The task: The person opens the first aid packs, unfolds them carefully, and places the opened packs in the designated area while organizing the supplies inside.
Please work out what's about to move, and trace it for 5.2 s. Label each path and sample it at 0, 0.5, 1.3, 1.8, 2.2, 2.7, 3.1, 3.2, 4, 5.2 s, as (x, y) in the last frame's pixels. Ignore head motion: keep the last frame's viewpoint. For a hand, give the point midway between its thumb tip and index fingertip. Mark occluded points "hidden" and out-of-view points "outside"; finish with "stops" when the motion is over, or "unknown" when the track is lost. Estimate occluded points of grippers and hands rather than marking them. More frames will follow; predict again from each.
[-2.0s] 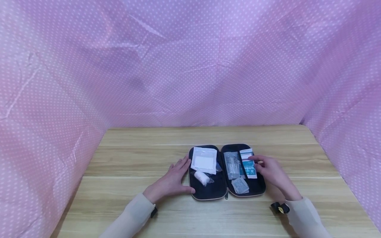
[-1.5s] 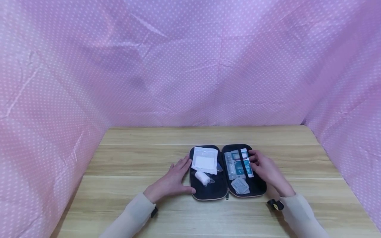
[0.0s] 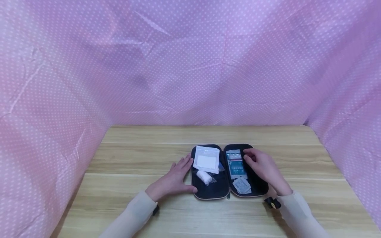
flat white dressing packet: (207, 160) (207, 160) (207, 160) (213, 166) (222, 166) (235, 159) (236, 161) stops
wrapped white bandage roll: (204, 177) (204, 177) (204, 177) (204, 177) (204, 177) (204, 177) (204, 177) (204, 177) (204, 177) (207, 170)
right hand: (244, 155) (218, 162) (214, 171) (226, 171) (237, 170) (250, 169) (249, 172) (248, 173) (218, 174) (209, 172)

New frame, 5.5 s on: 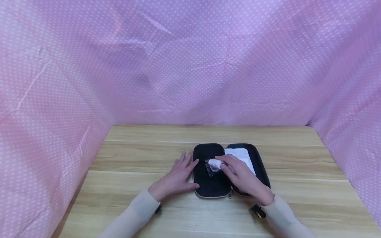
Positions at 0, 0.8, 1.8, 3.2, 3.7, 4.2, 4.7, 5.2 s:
wrapped white bandage roll: (215, 164) (213, 163) (205, 164) (204, 176) (204, 178) stops
left hand: (197, 175) (197, 179) (197, 175) (197, 174) (197, 174) (198, 175) (203, 174) (207, 175)
right hand: (217, 163) (216, 160) (205, 158) (203, 169) (204, 172) (204, 173) (213, 161) (214, 162)

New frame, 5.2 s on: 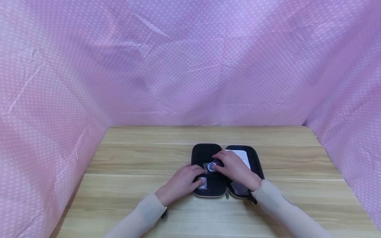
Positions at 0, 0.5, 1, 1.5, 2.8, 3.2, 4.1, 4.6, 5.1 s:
tape roll in clear wrapper: (211, 167) (212, 168) (215, 160) (217, 158) (214, 171) (215, 177) (215, 182) stops
right hand: (212, 163) (213, 168) (215, 162) (216, 154) (212, 169) (212, 172) (216, 176) (215, 173) (225, 167)

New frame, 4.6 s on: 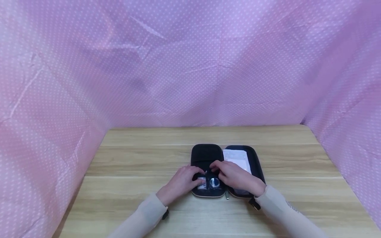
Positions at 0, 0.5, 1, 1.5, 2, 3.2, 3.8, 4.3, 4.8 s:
flat white dressing packet: (237, 161) (237, 161) (234, 162) (234, 162) (233, 163) (221, 161) (209, 170) (206, 173) (206, 166)
left hand: (203, 179) (203, 180) (202, 179) (199, 166) (198, 162) (195, 159) stops
right hand: (214, 172) (224, 167) (231, 170) (233, 173) (233, 173) (226, 171) (212, 180) (208, 184) (206, 177)

